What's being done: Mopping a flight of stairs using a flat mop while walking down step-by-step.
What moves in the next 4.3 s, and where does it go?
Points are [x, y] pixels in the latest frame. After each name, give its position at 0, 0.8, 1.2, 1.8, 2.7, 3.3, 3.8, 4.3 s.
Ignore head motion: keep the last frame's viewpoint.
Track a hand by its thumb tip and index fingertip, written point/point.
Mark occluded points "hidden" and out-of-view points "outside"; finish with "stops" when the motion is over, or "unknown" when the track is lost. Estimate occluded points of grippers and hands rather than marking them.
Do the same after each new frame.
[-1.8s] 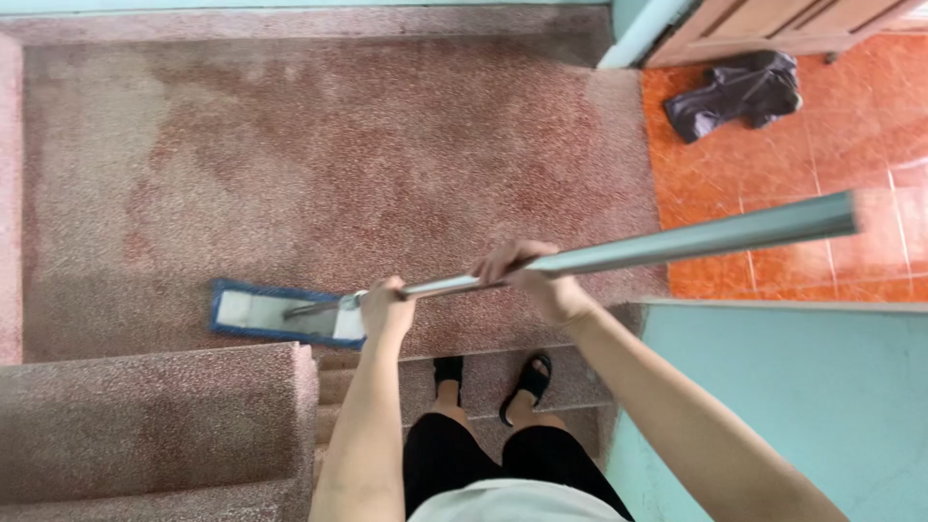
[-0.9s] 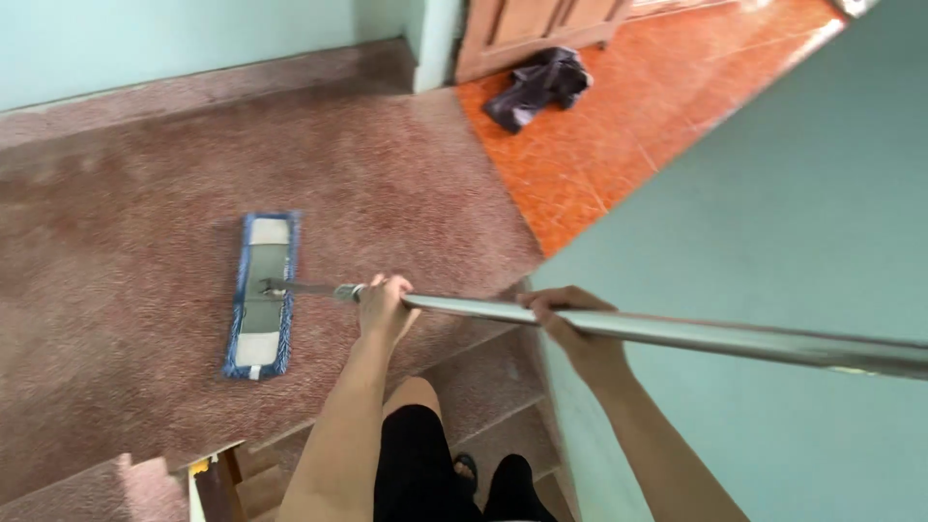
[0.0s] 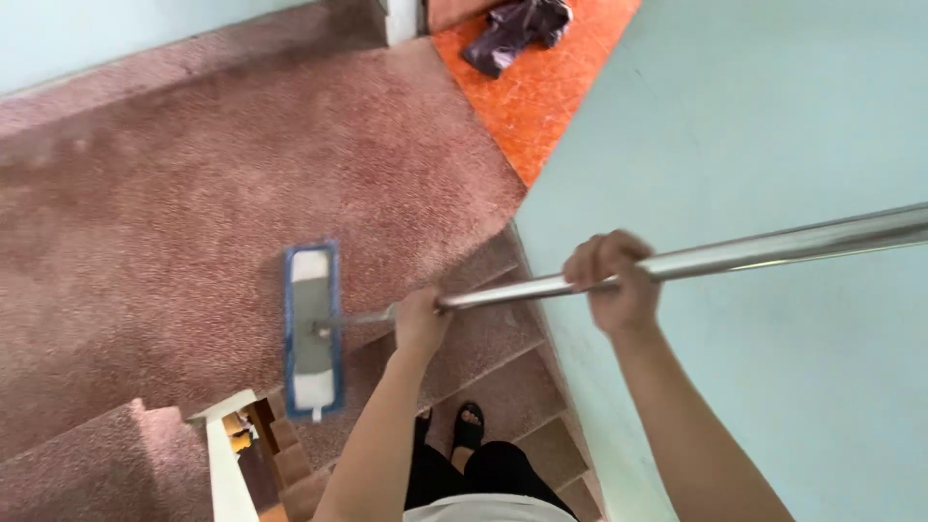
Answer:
blue flat mop with metal handle: [478, 297] [599, 328] [557, 337] [486, 332] [684, 347] [595, 251] [568, 237] [372, 326]
left hand: [449, 309]/[441, 303] [562, 317]/[572, 292] [519, 339]/[527, 337] [454, 337]/[460, 327] [609, 364]/[620, 363] [560, 256]/[564, 247] [540, 254]/[527, 257] [364, 338]/[358, 340]
right hand: [605, 246]/[617, 273] [780, 373]/[780, 404] [749, 338]/[744, 368] [620, 318]/[630, 347] outside [705, 213]/[697, 233] [701, 144]/[706, 186] [411, 276]/[420, 292]

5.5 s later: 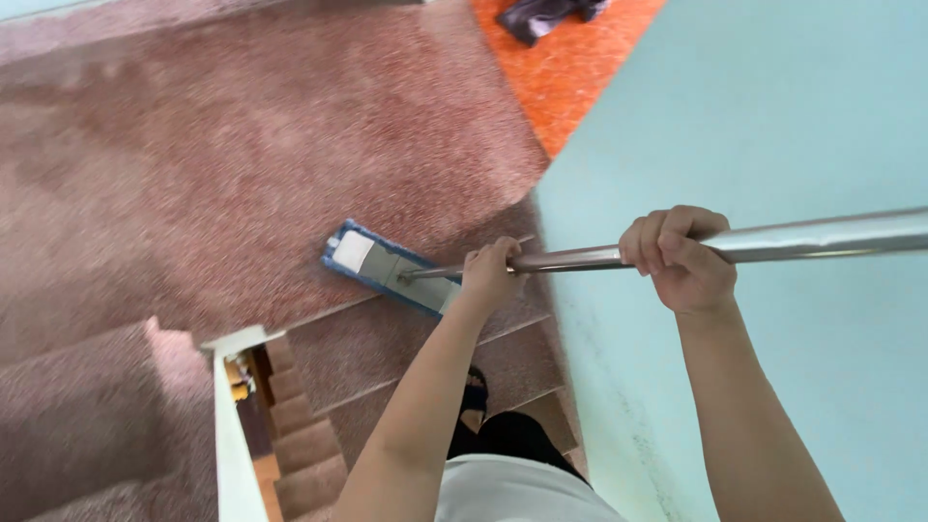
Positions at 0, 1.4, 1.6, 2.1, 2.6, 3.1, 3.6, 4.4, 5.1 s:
blue flat mop with metal handle: [551, 262] [615, 343] [593, 355] [460, 387] [584, 377] [607, 399] [457, 412] [622, 386] [483, 394]
left hand: [522, 274]/[517, 255] [575, 322]/[574, 316] [557, 344]/[549, 336] [430, 375]/[425, 364] [554, 352]/[548, 345] [578, 385]/[568, 383] [431, 401]/[425, 402] [593, 349]/[581, 353] [452, 387]/[447, 380]
right hand: [671, 237]/[675, 262] [701, 381]/[711, 388] [678, 400]/[685, 404] [519, 419]/[525, 427] [654, 443]/[662, 451] [717, 450]/[718, 456] [519, 438]/[527, 445] [707, 458]/[716, 462] [549, 427]/[555, 436]

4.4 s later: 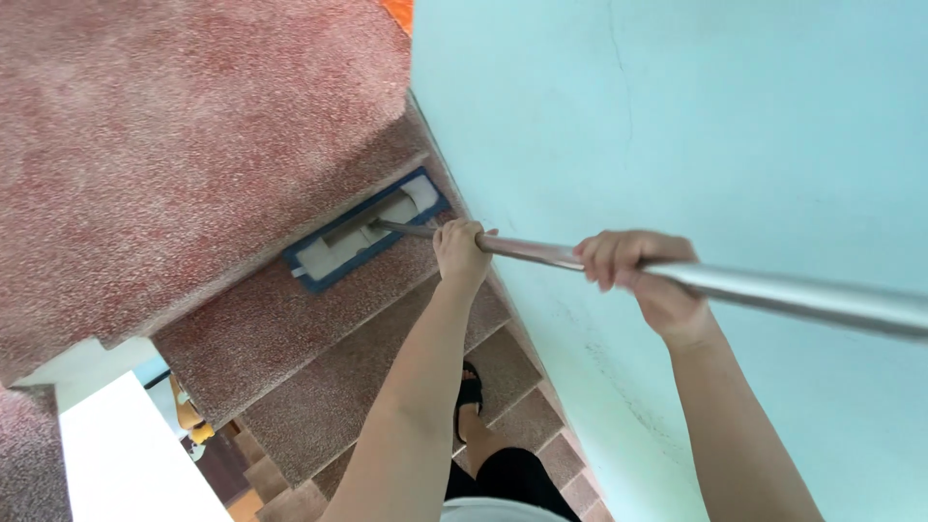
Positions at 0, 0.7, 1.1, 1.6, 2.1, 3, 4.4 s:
blue flat mop with metal handle: [522, 249] [346, 307] [372, 319] [491, 297] [314, 354] [497, 271] [521, 254]
left hand: [495, 230]/[484, 241] [329, 318]/[322, 312] [354, 331]/[353, 298] [467, 284]/[467, 271] [322, 341]/[325, 332] [464, 269]/[460, 242] [484, 255]/[484, 245]
right hand: [621, 285]/[633, 287] [409, 310]/[424, 321] [429, 319]/[453, 326] [573, 350]/[579, 342] [333, 386]/[360, 381] [553, 308]/[560, 318] [575, 271]/[591, 288]

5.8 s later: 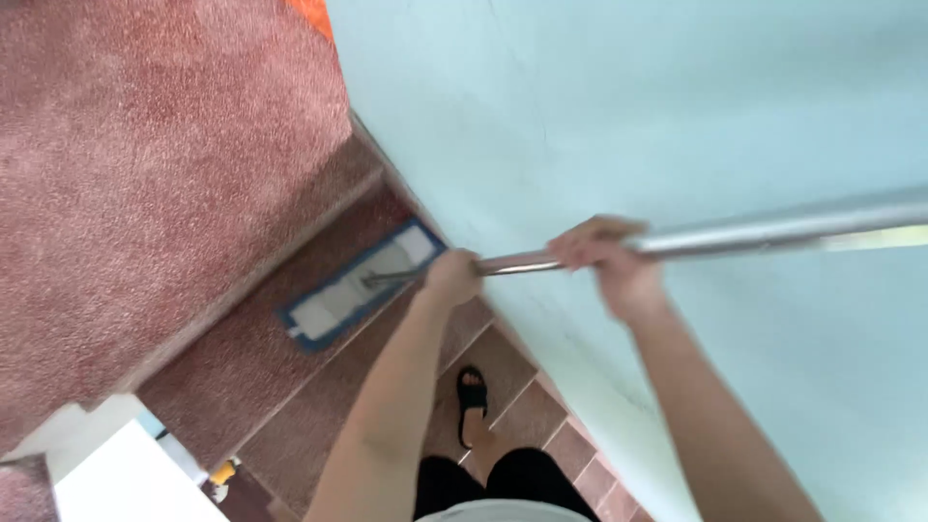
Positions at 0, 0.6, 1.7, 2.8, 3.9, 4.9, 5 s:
blue flat mop with metal handle: [515, 264] [537, 301] [327, 362] [534, 309] [407, 425] [497, 418] [462, 443]
left hand: [478, 283]/[471, 283] [495, 306]/[495, 307] [307, 379]/[302, 365] [495, 309]/[500, 310] [390, 417]/[389, 407] [475, 407]/[465, 407] [441, 434]/[431, 429]
right hand: [572, 255]/[579, 271] [636, 312]/[643, 330] [372, 355]/[374, 365] [621, 309]/[625, 325] [438, 441]/[448, 450] [556, 435]/[561, 442] [516, 458]/[525, 468]

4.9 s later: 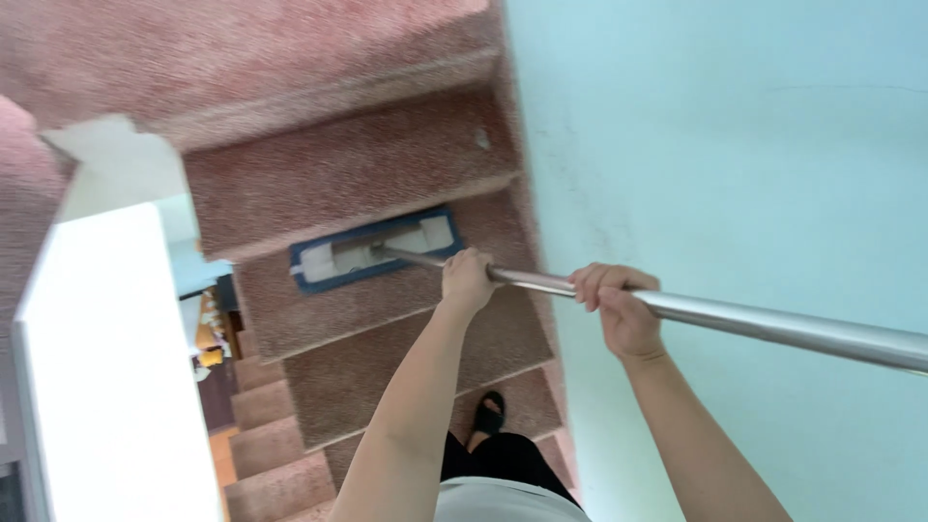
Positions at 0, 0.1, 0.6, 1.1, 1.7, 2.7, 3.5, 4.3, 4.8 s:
blue flat mop with metal handle: [528, 280] [478, 290] [419, 317] [578, 294] [443, 318] [607, 343] [467, 318] [661, 369] [540, 406]
left hand: [502, 282]/[492, 279] [453, 294]/[446, 286] [404, 316]/[395, 299] [548, 291]/[545, 272] [409, 320]/[408, 310] [559, 335]/[560, 334] [435, 311]/[441, 300] [596, 346]/[590, 352] [510, 391]/[509, 391]
right hand: [600, 293]/[602, 308] [541, 298]/[545, 318] [464, 332]/[473, 346] [629, 338]/[639, 351] [497, 317]/[505, 337] [714, 375]/[720, 390] [525, 347]/[532, 361] [782, 420]/[781, 433] [603, 449]/[605, 459]

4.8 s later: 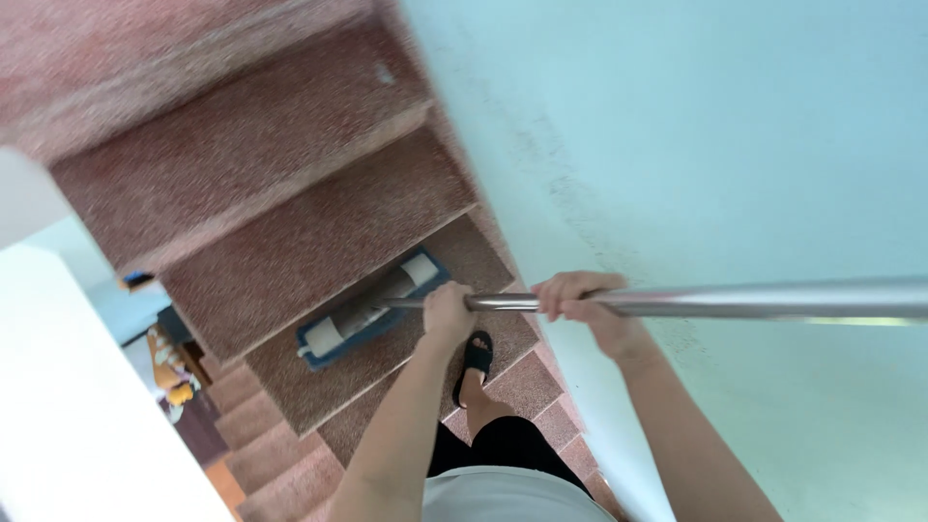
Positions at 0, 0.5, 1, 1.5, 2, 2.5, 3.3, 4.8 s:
blue flat mop with metal handle: [502, 302] [391, 352] [526, 313] [587, 305] [487, 348] [506, 366] [474, 373] [519, 384]
left hand: [474, 305]/[474, 305] [374, 354]/[374, 346] [503, 318]/[489, 304] [548, 295]/[544, 287] [451, 342]/[447, 335] [474, 363]/[470, 349] [449, 369]/[440, 359] [491, 387]/[486, 385]
right hand: [562, 309]/[566, 319] [414, 362]/[422, 368] [582, 327]/[590, 338] [645, 331]/[656, 340] [541, 360]/[550, 369] [558, 390]/[562, 396] [526, 385]/[533, 400] [590, 390]/[590, 400]

